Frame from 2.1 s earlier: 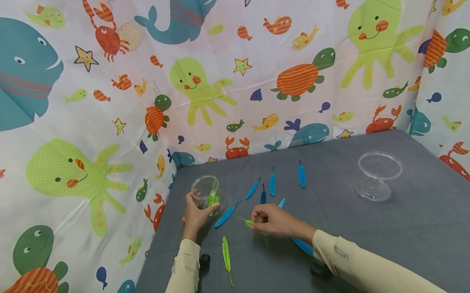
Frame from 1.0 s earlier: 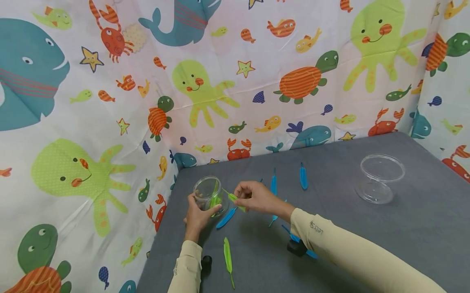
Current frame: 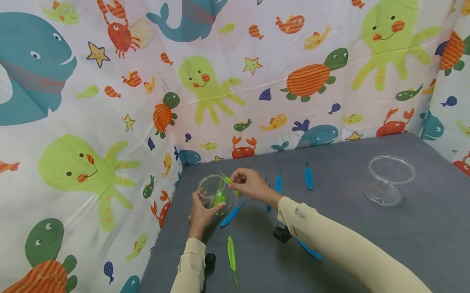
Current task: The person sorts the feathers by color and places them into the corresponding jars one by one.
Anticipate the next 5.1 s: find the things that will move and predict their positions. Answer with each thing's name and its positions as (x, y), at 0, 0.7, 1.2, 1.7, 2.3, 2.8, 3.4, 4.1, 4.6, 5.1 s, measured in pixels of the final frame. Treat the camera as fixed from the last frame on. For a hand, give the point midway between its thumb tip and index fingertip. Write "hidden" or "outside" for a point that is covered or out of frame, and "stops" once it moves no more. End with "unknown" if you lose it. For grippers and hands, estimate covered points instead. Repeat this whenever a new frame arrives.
green feather: (230, 183) (221, 178) (218, 177) (216, 176) (215, 188) (216, 197) stops
right hand: (232, 184) (223, 179) (219, 179) (217, 177) (215, 176) (222, 176) (232, 183) (240, 199) (239, 211) (232, 223)

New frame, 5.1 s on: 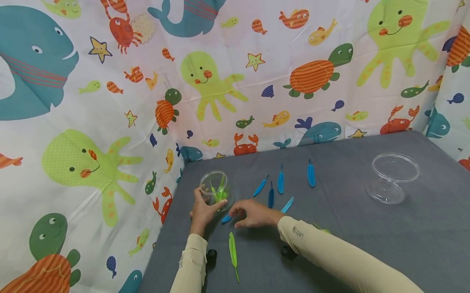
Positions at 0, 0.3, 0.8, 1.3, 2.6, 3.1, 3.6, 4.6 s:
green feather: (234, 252) (234, 252) (234, 252) (235, 255) (239, 245) (241, 235) (241, 222) (227, 178)
right hand: (234, 220) (228, 230) (225, 241) (231, 245) (250, 242) (251, 236) (246, 225) (231, 182)

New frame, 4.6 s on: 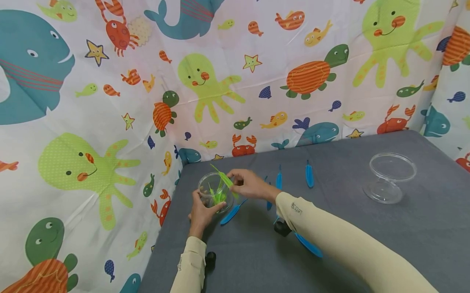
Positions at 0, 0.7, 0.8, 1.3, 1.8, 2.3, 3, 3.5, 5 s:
green feather: (225, 179) (220, 170) (218, 169) (214, 166) (218, 195) hidden hidden hidden hidden
right hand: (229, 183) (224, 176) (222, 175) (218, 173) (215, 175) (232, 175) (256, 175) (274, 177) (318, 173)

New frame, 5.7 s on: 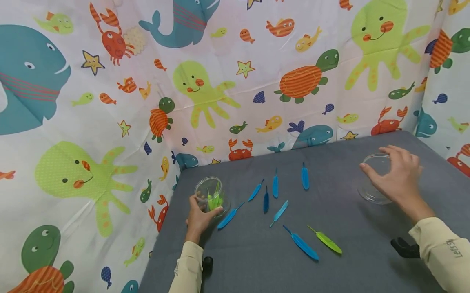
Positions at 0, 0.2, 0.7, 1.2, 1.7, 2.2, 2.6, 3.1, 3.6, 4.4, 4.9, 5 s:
green feather: (327, 241) (327, 241) (327, 241) (327, 241) (327, 241) (327, 241) (327, 241) (327, 241) (327, 241) (324, 241) (310, 220) (305, 215)
wide clear plastic jar: (380, 177) (383, 173) (381, 172) (373, 181) stops
right hand: (371, 157) (377, 157) (382, 158) (373, 166) (370, 168) (366, 167) (343, 185) (324, 218) (316, 232) (312, 231) (303, 218) (299, 216)

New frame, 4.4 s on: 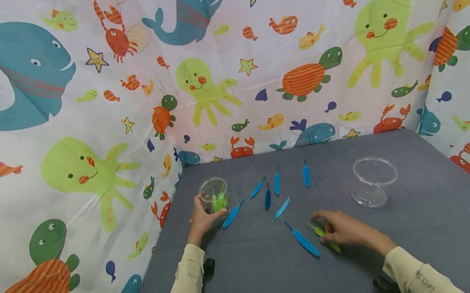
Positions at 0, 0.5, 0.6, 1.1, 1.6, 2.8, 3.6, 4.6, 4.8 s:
green feather: (326, 238) (312, 217) (307, 212) (285, 200) (262, 186) (222, 176) (209, 181) (217, 201) hidden
right hand: (314, 229) (305, 215) (301, 213) (282, 202) (259, 186) (219, 176) (207, 179) (228, 174) (239, 172)

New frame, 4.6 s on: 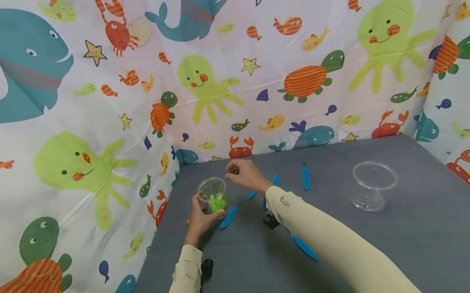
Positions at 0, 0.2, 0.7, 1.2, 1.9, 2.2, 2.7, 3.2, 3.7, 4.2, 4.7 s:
left hand: (214, 200) (214, 200) (215, 200) (215, 201) (215, 201) (214, 201) (214, 199) (213, 197) (209, 195) (208, 198) (215, 210)
right hand: (228, 174) (239, 172) (271, 174) (286, 174) (320, 168) (345, 167) (373, 169) (369, 173) (370, 176) stops

